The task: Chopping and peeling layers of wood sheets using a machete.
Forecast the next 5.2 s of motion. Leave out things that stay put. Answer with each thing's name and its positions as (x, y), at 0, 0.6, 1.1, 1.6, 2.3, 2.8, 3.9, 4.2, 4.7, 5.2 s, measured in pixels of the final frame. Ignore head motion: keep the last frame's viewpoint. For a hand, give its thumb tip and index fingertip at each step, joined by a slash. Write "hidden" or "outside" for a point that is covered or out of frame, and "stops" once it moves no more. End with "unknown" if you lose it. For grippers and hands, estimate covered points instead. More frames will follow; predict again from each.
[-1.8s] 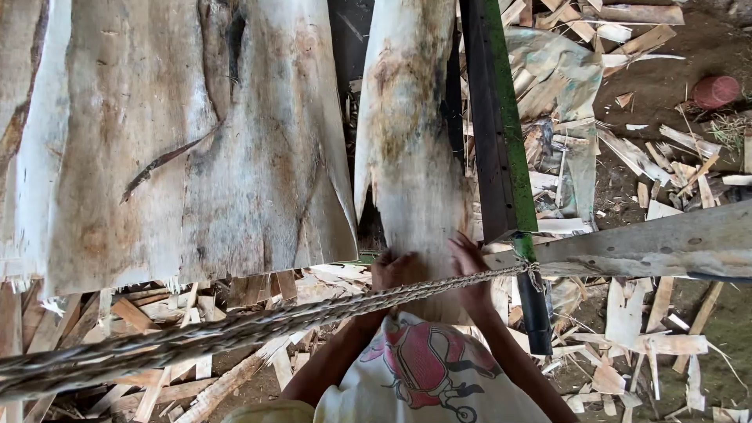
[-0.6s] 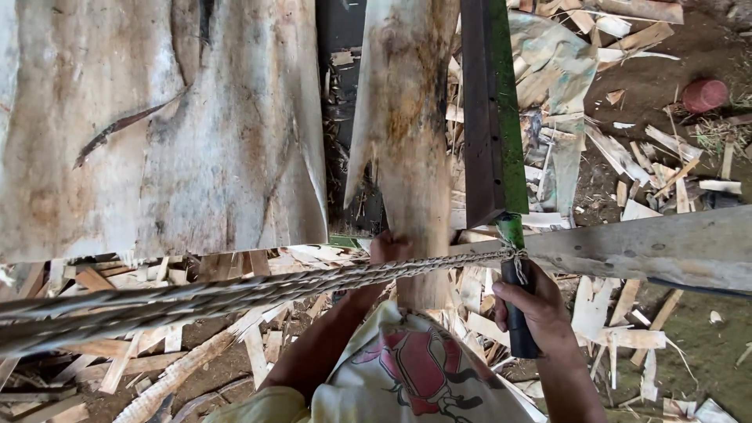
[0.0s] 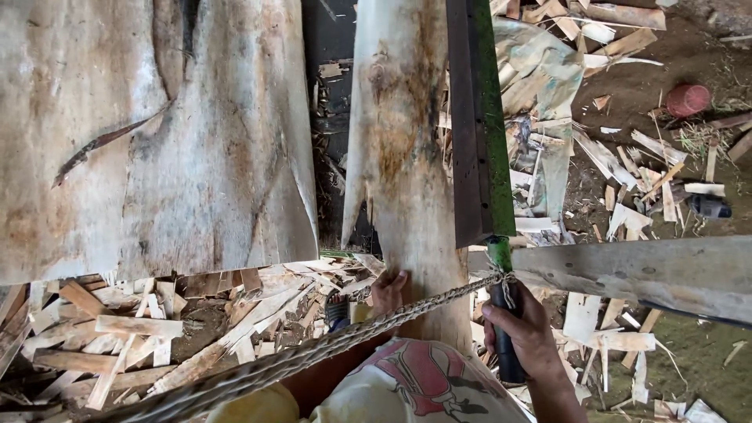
narrow wood veneer sheet: (401, 135) (406, 136) (389, 137) (398, 132) (394, 122) (396, 122) (403, 101) (400, 97) (407, 86) (387, 93)
long green-backed blade with black handle: (481, 135) (475, 133) (482, 134) (475, 135) (466, 131) (452, 135) (457, 137) (466, 133) (483, 132) (465, 134)
left hand: (402, 271)/(403, 276) (371, 167)/(349, 160) (354, 179)/(348, 180) (360, 175)/(346, 165) (360, 162)/(346, 156) (364, 160)/(363, 155) (370, 139)/(366, 137) (372, 129)/(364, 129) (371, 102)/(360, 101) (360, 120)/(353, 120)
right hand: (487, 308)/(493, 303) (486, 303)/(488, 296) (493, 303)/(495, 298) (488, 302)/(492, 293) (482, 301)/(486, 291) (451, 295)/(462, 286) (442, 300)/(456, 286) (465, 296)/(481, 277) (476, 291)/(499, 265) (459, 297)/(473, 286)

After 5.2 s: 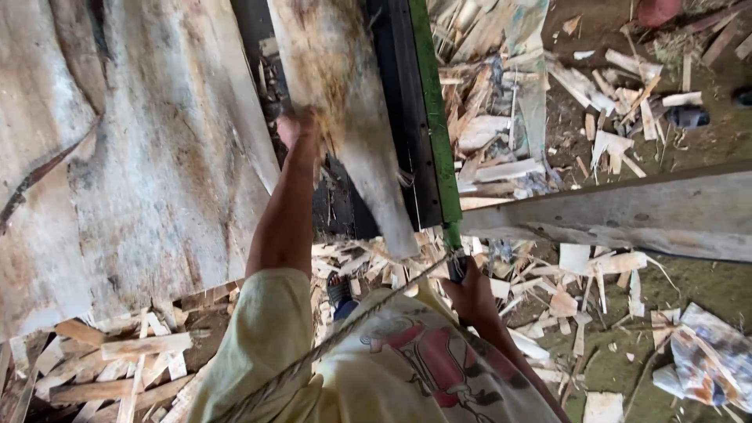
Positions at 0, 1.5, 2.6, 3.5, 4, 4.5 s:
narrow wood veneer sheet: (333, 71) (355, 90) (345, 110) (344, 105) (326, 115) (323, 101)
long green-backed blade with black handle: (421, 106) (439, 107) (424, 116) (416, 115) (404, 110) (426, 118)
left hand: (309, 106)/(303, 108) (316, 192)/(319, 164) (323, 206)/(315, 176) (325, 184)/(316, 157) (310, 202)/(305, 175) (303, 174)/(304, 156)
right hand: (443, 280)/(456, 265) (452, 293)/(466, 285) (453, 294)/(465, 283) (441, 287)/(453, 270) (434, 289)/(446, 280) (448, 293)/(463, 284)

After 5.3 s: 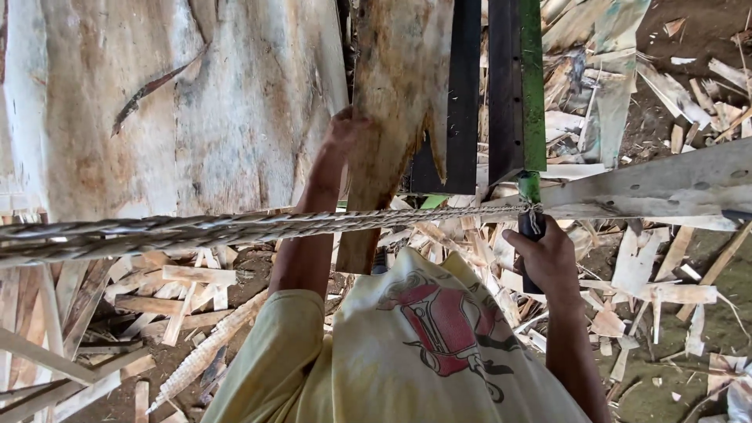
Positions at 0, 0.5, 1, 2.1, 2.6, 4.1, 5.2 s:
narrow wood veneer sheet: (399, 71) (319, 49) (234, 109) (215, 115) (221, 102) (231, 97) outside
long green-backed blade with black handle: (515, 82) (517, 87) (517, 92) (498, 105) (506, 99) (476, 96) (415, 107)
left hand: (368, 116)/(370, 113) (365, 115)/(364, 111) (325, 119)/(327, 119) (338, 193)/(326, 180) (282, 173)/(260, 139) (200, 190)/(178, 194) (123, 256)/(117, 247)
right hand: (508, 233)/(523, 234) (511, 239)/(528, 237) (517, 238)/(532, 236) (512, 240)/(529, 240) (524, 250)/(541, 253) (533, 240)/(567, 222) unknown

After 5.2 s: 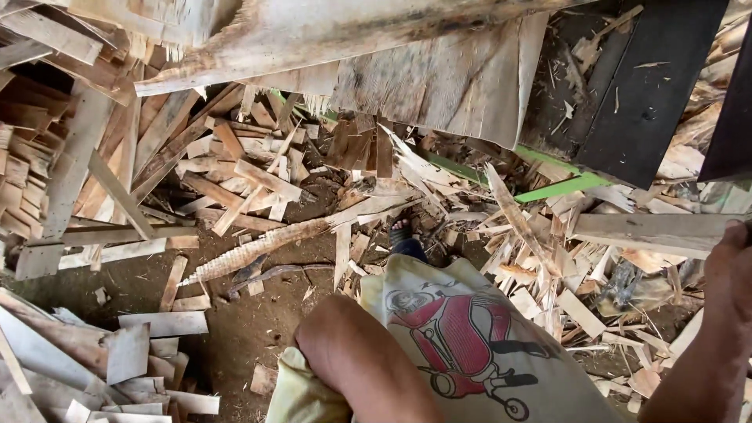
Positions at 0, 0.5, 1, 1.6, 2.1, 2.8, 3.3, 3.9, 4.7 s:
narrow wood veneer sheet: (376, 26) (376, 26) (376, 26) outside (469, 27) outside outside outside outside
long green-backed blade with black handle: (734, 112) (734, 112) (734, 112) (734, 112) (734, 112) (734, 112) outside outside outside
left hand: (333, 155)/(314, 144) (284, 111)/(294, 119) (268, 57)/(230, 44) (307, 53)/(287, 63) (380, 181)/(384, 177) (506, 170)/(528, 185) (595, 160)/(594, 151) (642, 94)/(639, 92) (622, 113)/(618, 111)

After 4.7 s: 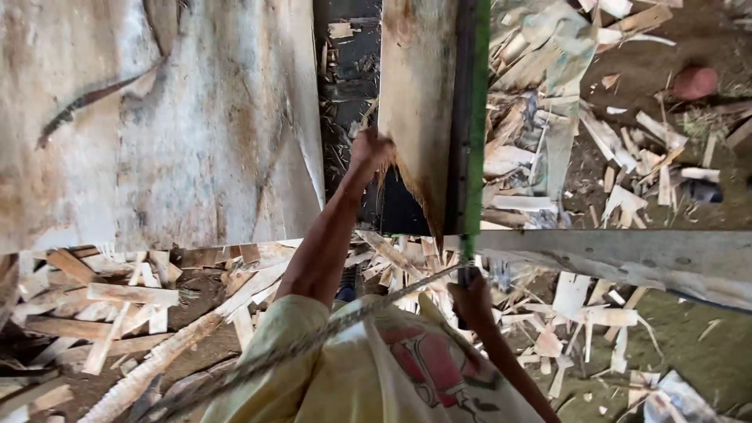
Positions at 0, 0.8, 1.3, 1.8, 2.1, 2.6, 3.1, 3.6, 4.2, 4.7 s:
narrow wood veneer sheet: (417, 71) (383, 65) (230, 99) (243, 110) (241, 115) (236, 120) (251, 83) (313, 96) (248, 94) (145, 165)
long green-backed blade with black handle: (469, 118) (515, 113) (514, 140) (504, 146) (483, 148) (481, 139) (509, 149) (498, 145) (500, 132) (498, 150)
left hand: (385, 145)/(383, 143) (365, 149)/(364, 147) (333, 145)/(336, 146) (367, 149)/(356, 144) (370, 150)/(361, 146) (374, 153)/(362, 153) (365, 169)/(361, 164) (339, 177)/(343, 172) (247, 162)/(252, 159) (90, 202)/(110, 205)
right hand: (447, 282)/(462, 271) (482, 290)/(497, 281) (482, 285)/(500, 279) (483, 277)/(497, 273) (467, 277)/(487, 268) (461, 277)/(473, 269) (481, 288)/(490, 292) (478, 281)/(488, 280) (483, 283)/(494, 284) (491, 285)/(497, 277)

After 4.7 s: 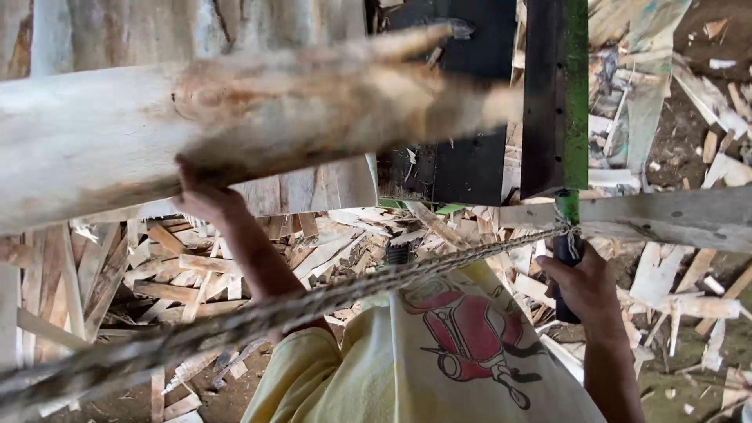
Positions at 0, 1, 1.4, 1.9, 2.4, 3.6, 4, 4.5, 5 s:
narrow wood veneer sheet: (217, 123) (377, 189) (374, 206) (359, 208) (309, 182) (271, 110) (262, 98) (323, 78) (371, 87)
long green-backed blade with black handle: (556, 94) (563, 128) (555, 143) (542, 120) (577, 130) (538, 121) (560, 109) (554, 94) (554, 94)
left hand: (174, 160)/(189, 165) (305, 195)/(298, 197) (298, 226)/(303, 228) (301, 235)/(301, 231) (249, 211)/(256, 211) (214, 127)/(216, 135) (206, 118)/(211, 121) (274, 69)/(276, 67) (408, 224)/(402, 213)
right hand: (542, 259)/(550, 251) (545, 253)/(560, 256) (541, 260)/(568, 252) (514, 252)/(535, 248) (546, 264)/(574, 255) (522, 262)/(556, 242) (544, 266)/(560, 272) (465, 286)/(485, 260) (463, 266)/(464, 254)

